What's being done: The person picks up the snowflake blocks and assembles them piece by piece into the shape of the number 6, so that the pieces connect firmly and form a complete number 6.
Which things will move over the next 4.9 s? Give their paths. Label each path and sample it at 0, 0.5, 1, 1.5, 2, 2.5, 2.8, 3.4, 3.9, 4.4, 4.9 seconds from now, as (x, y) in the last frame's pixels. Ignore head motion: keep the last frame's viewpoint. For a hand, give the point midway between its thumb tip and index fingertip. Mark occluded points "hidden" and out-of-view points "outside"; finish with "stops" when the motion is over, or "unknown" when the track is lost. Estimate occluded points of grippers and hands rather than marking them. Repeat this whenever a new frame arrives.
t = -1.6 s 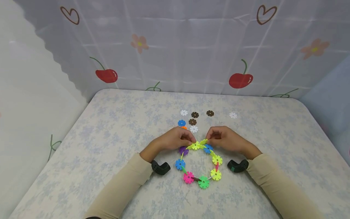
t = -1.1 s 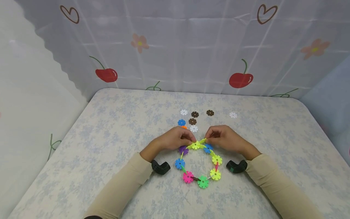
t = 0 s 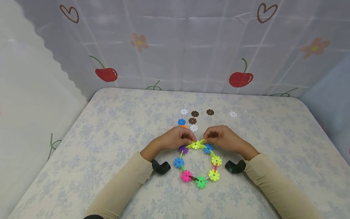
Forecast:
white snowflake block: (233, 114) (233, 114) (233, 114) (233, 114) (233, 114) (233, 114) (233, 114) (227, 128) (212, 134) (205, 140) (204, 139)
right hand: (205, 141) (206, 142) (206, 142) (205, 143) (206, 145) (219, 126) (233, 115) (231, 127) (216, 133) (209, 138) (208, 136)

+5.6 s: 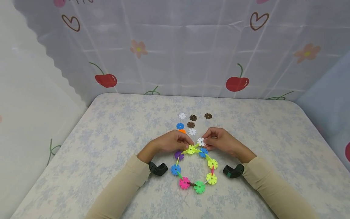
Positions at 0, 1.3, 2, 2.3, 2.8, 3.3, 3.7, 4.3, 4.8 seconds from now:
brown snowflake block: (208, 116) (208, 116) (208, 116) (208, 118) (211, 120) (216, 133) (209, 139) stops
right hand: (205, 140) (215, 123) (211, 116) (211, 118) (215, 120) (218, 133) (213, 140) stops

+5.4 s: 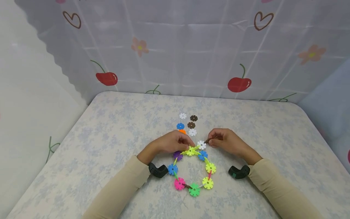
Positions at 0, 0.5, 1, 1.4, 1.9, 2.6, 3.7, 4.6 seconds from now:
multicolored snowflake block ring assembly: (192, 170) (197, 177) (199, 175) (199, 176) (199, 176) (197, 176) (194, 174) (194, 174)
yellow snowflake block: (196, 148) (196, 153) (196, 152) (196, 153) (196, 153) (191, 153) (188, 152) (187, 152)
white snowflake block: (201, 145) (201, 149) (201, 147) (201, 148) (201, 148) (195, 148) (192, 147) (192, 147)
brown snowflake block: (207, 141) (206, 144) (205, 143) (205, 144) (205, 144) (198, 143) (196, 142) (196, 142)
white snowflake block: (192, 132) (192, 132) (192, 132) (192, 132) (192, 132) (192, 132) (193, 133) (199, 135)
left hand: (193, 148) (194, 153) (195, 153) (196, 153) (195, 154) (190, 155) (185, 153) (185, 154)
right hand: (210, 142) (208, 144) (208, 143) (208, 144) (207, 144) (209, 136) (197, 131) (203, 134)

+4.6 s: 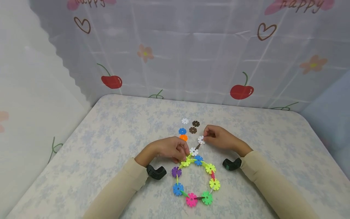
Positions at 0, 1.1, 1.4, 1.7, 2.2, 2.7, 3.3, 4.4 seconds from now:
white snowflake block: (201, 140) (203, 142) (203, 142) (203, 141) (203, 143) (204, 144) (203, 144) (198, 147)
left hand: (187, 158) (188, 158) (188, 157) (189, 155) (190, 155) (190, 156) (191, 157) (190, 149)

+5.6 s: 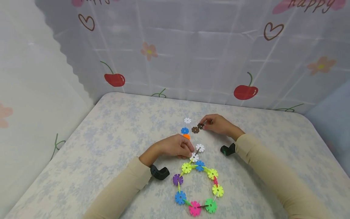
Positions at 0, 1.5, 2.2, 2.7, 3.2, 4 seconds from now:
brown snowflake block: (201, 126) (208, 147) (205, 146) (203, 146) stops
left hand: (193, 155) (195, 150) (196, 147) stops
right hand: (203, 126) (212, 147) (210, 146) (208, 146) (205, 146) (204, 146)

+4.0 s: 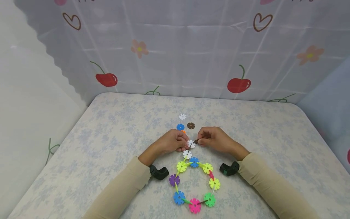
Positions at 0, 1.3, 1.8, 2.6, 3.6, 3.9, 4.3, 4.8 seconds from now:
brown snowflake block: (191, 125) (191, 125) (191, 125) (192, 127) (204, 142) (203, 141) (201, 139) (199, 140)
right hand: (200, 142) (198, 143) (203, 130) (194, 127) (208, 140) (206, 139) (203, 137) (202, 137)

